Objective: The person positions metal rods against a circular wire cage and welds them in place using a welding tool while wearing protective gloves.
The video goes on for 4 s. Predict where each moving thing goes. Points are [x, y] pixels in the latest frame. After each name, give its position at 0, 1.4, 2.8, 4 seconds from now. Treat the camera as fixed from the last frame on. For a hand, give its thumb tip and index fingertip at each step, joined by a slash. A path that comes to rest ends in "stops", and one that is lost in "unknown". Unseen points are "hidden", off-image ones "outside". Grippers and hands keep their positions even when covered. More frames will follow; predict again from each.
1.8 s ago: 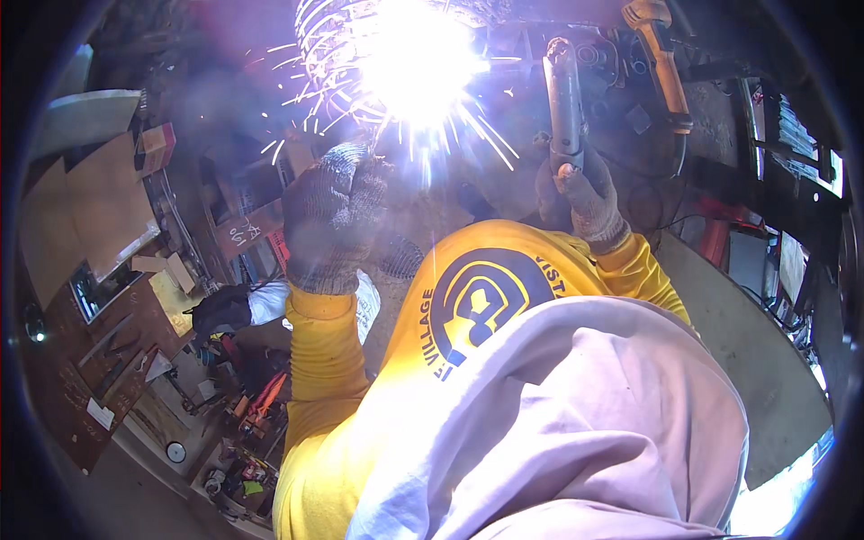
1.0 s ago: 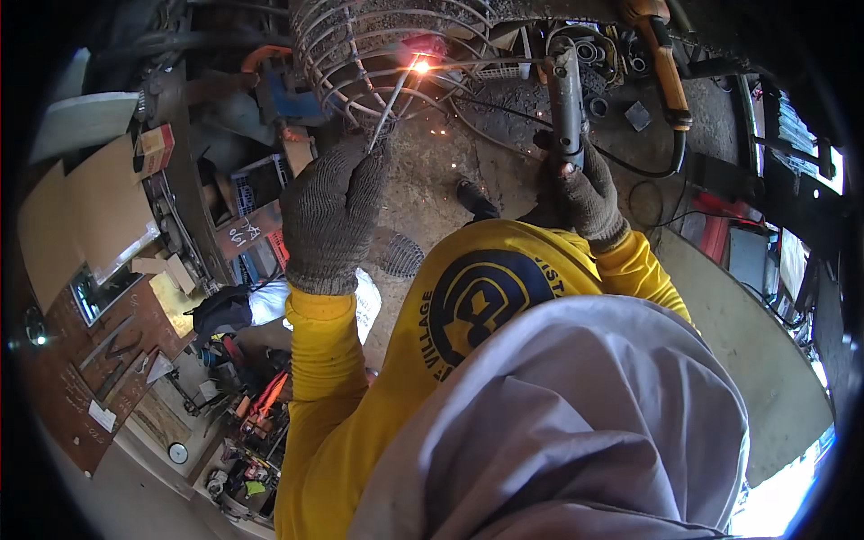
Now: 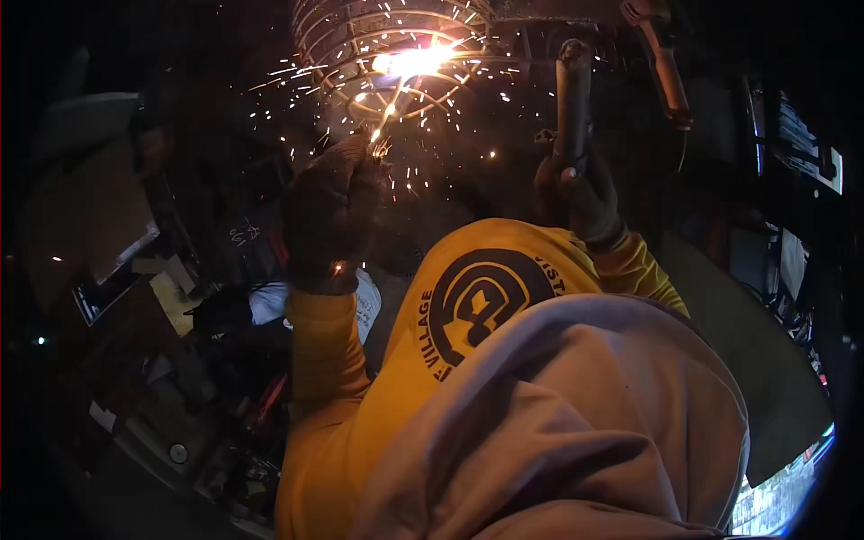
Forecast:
welding electrode holder: [572, 104] [553, 103] [550, 107] [773, 147]
right hand: [568, 167]/[549, 139] [550, 170]/[532, 144] [538, 178]/[534, 136] [721, 177]/[740, 151]

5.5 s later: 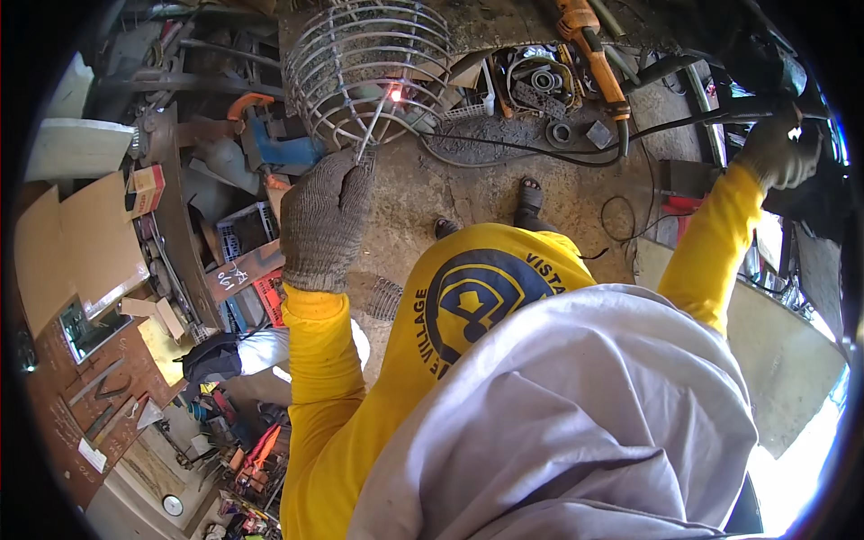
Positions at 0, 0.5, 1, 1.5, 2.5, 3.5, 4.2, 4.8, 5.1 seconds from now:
welding electrode holder: [790, 116] [725, 112] stops
short metal rod: [373, 127] [295, 107] [279, 24] [277, 26] [272, 28] [285, 22] stops
left hand: [364, 170]/[351, 155] [289, 155]/[283, 135] [302, 69]/[282, 56] [301, 72]/[282, 60] [297, 73]/[276, 61] [308, 67]/[286, 53] stops
right hand: [786, 102]/[796, 110] [471, 114]/[429, 121] [444, 109]/[412, 99] [448, 113]/[422, 102] [446, 123]/[412, 116] [428, 140]/[414, 133] [394, 139]/[434, 103] [385, 140]/[430, 108] [431, 171]/[469, 134]

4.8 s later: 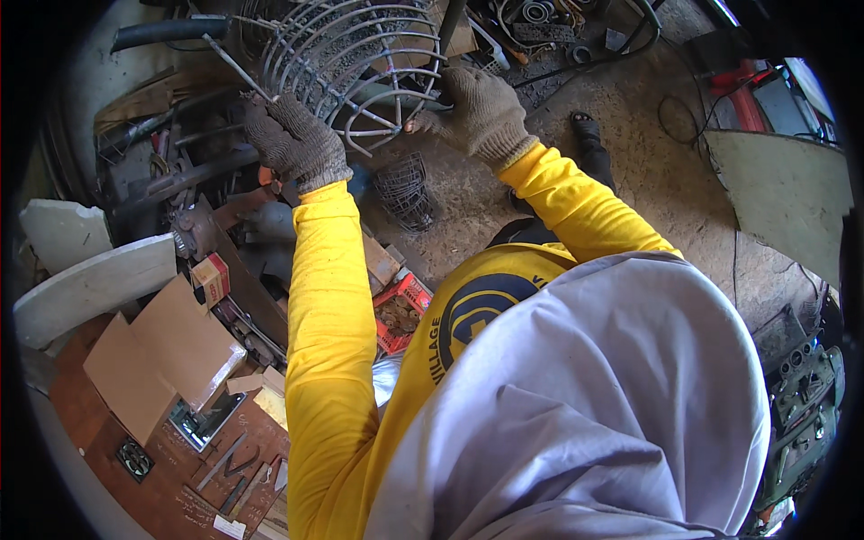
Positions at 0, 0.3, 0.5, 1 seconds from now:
short metal rod: [239, 69] [246, 66] [247, 65] [364, 244]
left hand: [288, 94]/[264, 93] [291, 96]/[266, 95] [290, 95]/[264, 91] [396, 250]/[384, 248]
right hand: [409, 127]/[437, 75] [473, 137]/[492, 84] [588, 163]/[600, 143] [670, 181]/[671, 172]

